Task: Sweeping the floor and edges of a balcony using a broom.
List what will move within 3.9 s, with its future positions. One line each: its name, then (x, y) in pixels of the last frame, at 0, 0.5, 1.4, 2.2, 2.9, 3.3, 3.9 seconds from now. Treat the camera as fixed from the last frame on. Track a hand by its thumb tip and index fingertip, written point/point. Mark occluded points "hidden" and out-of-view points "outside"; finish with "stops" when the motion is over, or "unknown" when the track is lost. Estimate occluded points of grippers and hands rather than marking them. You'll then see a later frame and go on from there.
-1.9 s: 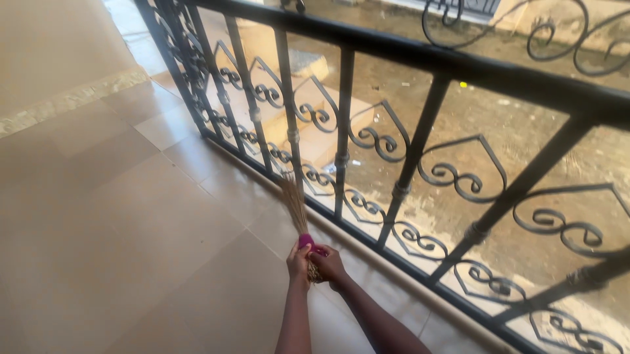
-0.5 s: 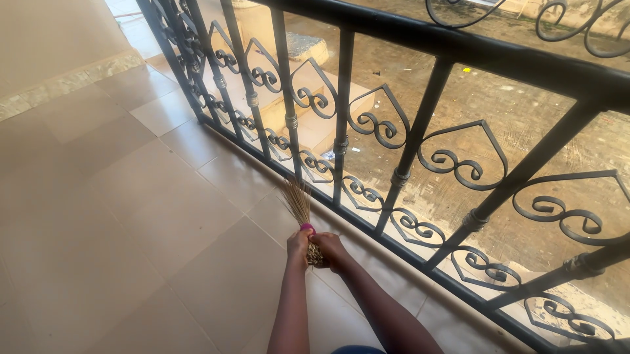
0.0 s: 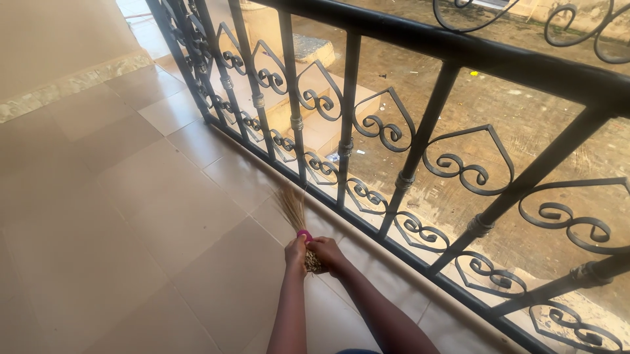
straw hand broom with magenta binding: (301, 229) (300, 234) (335, 224) (325, 214) (334, 233) (327, 179) (329, 194)
left hand: (302, 234)/(307, 237) (303, 239)/(307, 241) (338, 237)/(341, 235) (324, 228)/(327, 220) (337, 240)/(346, 245) (337, 223)/(338, 205) (324, 226)/(330, 222)
right hand: (307, 243)/(306, 245) (308, 248)/(308, 251) (338, 246)/(339, 244) (329, 236)/(336, 229) (337, 256)/(344, 258) (342, 239)/(352, 217) (323, 238)/(339, 226)

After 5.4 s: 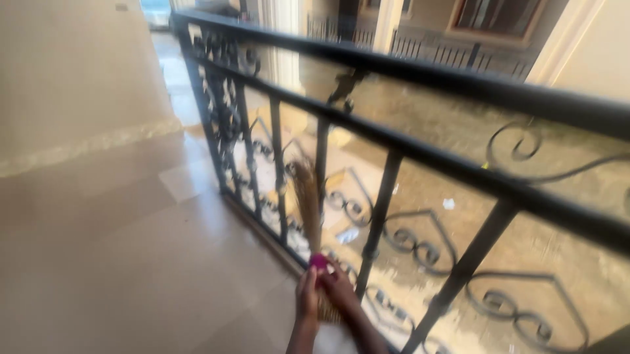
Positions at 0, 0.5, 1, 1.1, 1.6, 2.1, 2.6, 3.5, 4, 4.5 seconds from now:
straw hand broom with magenta binding: (314, 240) (313, 231) (314, 234) (313, 232) (289, 229) (306, 235) (316, 236) (316, 247) (314, 248) (302, 248)
left hand: (311, 269)/(318, 265) (305, 275)/(304, 261) (321, 265)/(310, 265) (311, 266)/(309, 266) (304, 267)/(303, 253) (316, 266)/(313, 257) (307, 269)/(308, 268) (313, 279)/(307, 282) (312, 282)/(308, 289) (303, 276)/(314, 275)
right hand: (321, 272)/(324, 256) (313, 261)/(313, 253) (316, 269)/(313, 270) (314, 271)/(313, 271) (299, 297)/(310, 268) (315, 276)/(315, 270) (321, 271)/(322, 268) (312, 294)/(328, 281) (314, 293)/(326, 280) (305, 291)/(311, 277)

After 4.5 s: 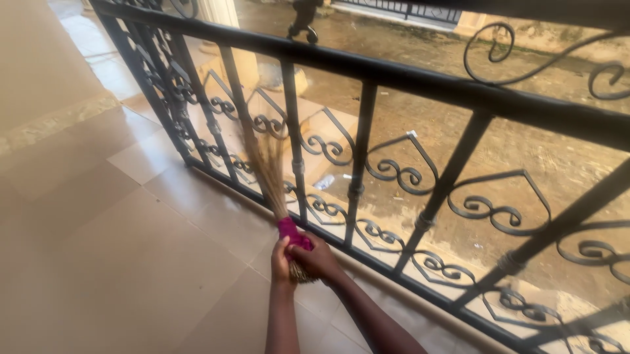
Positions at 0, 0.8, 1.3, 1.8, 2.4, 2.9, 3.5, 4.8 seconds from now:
straw hand broom with magenta binding: (280, 209) (280, 206) (272, 207) (286, 205) (286, 205) (288, 201) (291, 207) (276, 196)
left hand: (287, 236)/(297, 233) (288, 232)/(292, 228) (281, 232)/(289, 229) (292, 231)/(302, 229) (290, 230)/(298, 226) (297, 223)/(297, 217) (301, 223)/(306, 222) (290, 203)/(298, 202)
right hand: (290, 248)/(294, 234) (298, 243)/(296, 232) (293, 254)/(296, 231) (298, 246)/(302, 231) (294, 250)/(304, 230) (297, 238)/(305, 224) (303, 238)/(311, 227) (294, 212)/(296, 205)

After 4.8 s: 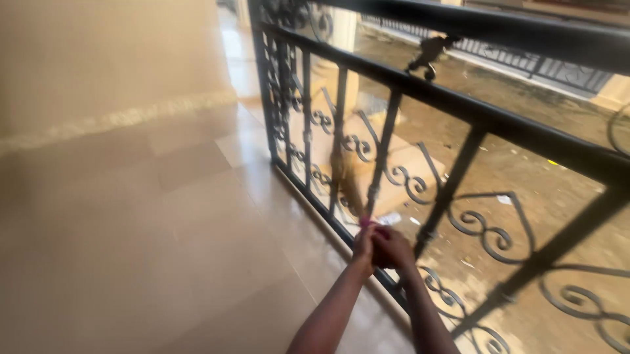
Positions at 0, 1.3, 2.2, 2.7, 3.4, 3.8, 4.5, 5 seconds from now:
straw hand broom with magenta binding: (359, 211) (338, 172) (335, 166) (334, 167) (333, 187) (306, 196) (325, 180) (330, 181)
left hand: (371, 223)/(378, 224) (342, 203)/(348, 204) (317, 200)/(325, 198) (314, 196)/(326, 201) (329, 212)/(334, 211) (313, 219)/(309, 214) (318, 206)/(317, 198) (318, 191)/(312, 185)
right hand: (374, 232)/(376, 227) (348, 205)/(348, 203) (325, 205)/(332, 200) (327, 205)/(335, 199) (333, 216)/(338, 213) (318, 224)/(321, 219) (323, 213)/(325, 210) (332, 215)/(319, 215)

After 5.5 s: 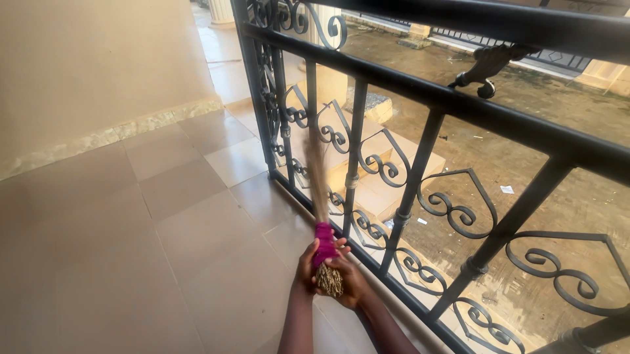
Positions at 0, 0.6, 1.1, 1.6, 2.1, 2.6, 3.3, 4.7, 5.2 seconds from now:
straw hand broom with magenta binding: (322, 216) (337, 206) (327, 205) (332, 213) (346, 196) (329, 187) (328, 226) (338, 206) (339, 193)
left hand: (315, 239)/(332, 232) (336, 235)/(330, 221) (327, 232)/(323, 220) (328, 234)/(327, 227) (340, 231)/(349, 228) (318, 226)/(328, 218) (325, 243)/(337, 236) (328, 226)/(345, 225) (342, 218)/(343, 211)
right hand: (327, 259)/(322, 250) (340, 246)/(338, 238) (334, 244)/(331, 240) (336, 241)/(330, 241) (354, 230)/(349, 229) (328, 231)/(334, 217) (337, 256)/(338, 244) (343, 242)/(347, 229) (350, 213)/(347, 213)

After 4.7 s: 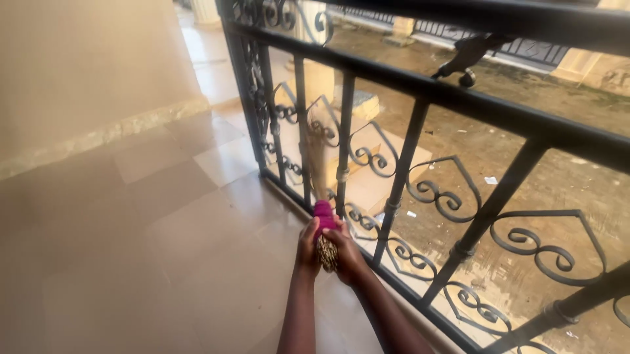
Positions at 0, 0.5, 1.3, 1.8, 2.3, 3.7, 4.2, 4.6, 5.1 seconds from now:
straw hand broom with magenta binding: (321, 199) (322, 186) (319, 190) (298, 170) (332, 163) (331, 172) (329, 167) (323, 162) (320, 183)
left hand: (312, 218)/(328, 217) (325, 210)/(327, 204) (338, 218)/(316, 202) (326, 221)/(305, 200) (336, 223)/(323, 199) (339, 206)/(325, 195) (340, 206)/(321, 192) (333, 209)/(321, 195) (318, 223)/(311, 211)
right hand: (326, 232)/(330, 220) (333, 205)/(330, 206) (334, 206)/(327, 202) (321, 209)/(318, 197) (340, 212)/(339, 198) (341, 201)/(333, 195) (346, 201)/(338, 187) (343, 206)/(339, 195) (330, 221)/(331, 213)

